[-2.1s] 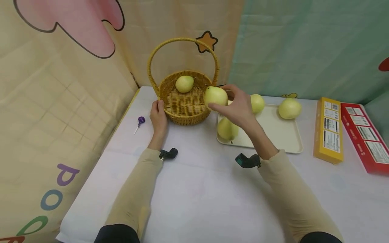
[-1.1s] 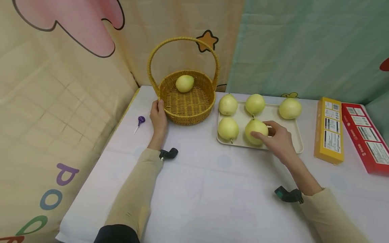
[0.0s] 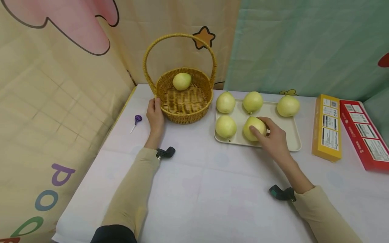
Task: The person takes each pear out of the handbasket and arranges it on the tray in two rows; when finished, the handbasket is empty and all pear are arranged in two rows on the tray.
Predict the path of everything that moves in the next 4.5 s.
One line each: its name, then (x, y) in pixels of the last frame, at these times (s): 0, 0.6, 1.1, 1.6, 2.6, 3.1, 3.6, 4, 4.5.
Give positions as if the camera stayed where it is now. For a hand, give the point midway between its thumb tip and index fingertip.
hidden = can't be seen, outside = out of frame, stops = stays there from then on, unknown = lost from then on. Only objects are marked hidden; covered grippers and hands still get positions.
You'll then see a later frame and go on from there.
right hand: (254, 123) (255, 126) (254, 125) (257, 123) (232, 102) (196, 92) (177, 83) (178, 79) (176, 79)

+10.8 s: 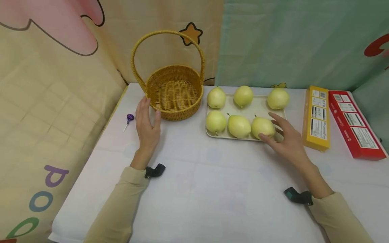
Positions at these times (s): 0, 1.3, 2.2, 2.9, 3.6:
pale yellow-green pear: (239, 126) (239, 126) (247, 126) (243, 127) (243, 127)
pale yellow-green pear: (263, 128) (283, 129) (288, 129) stops
left hand: (152, 104) (160, 106) stops
right hand: (265, 125) (272, 122) (244, 122) (240, 116) (257, 121)

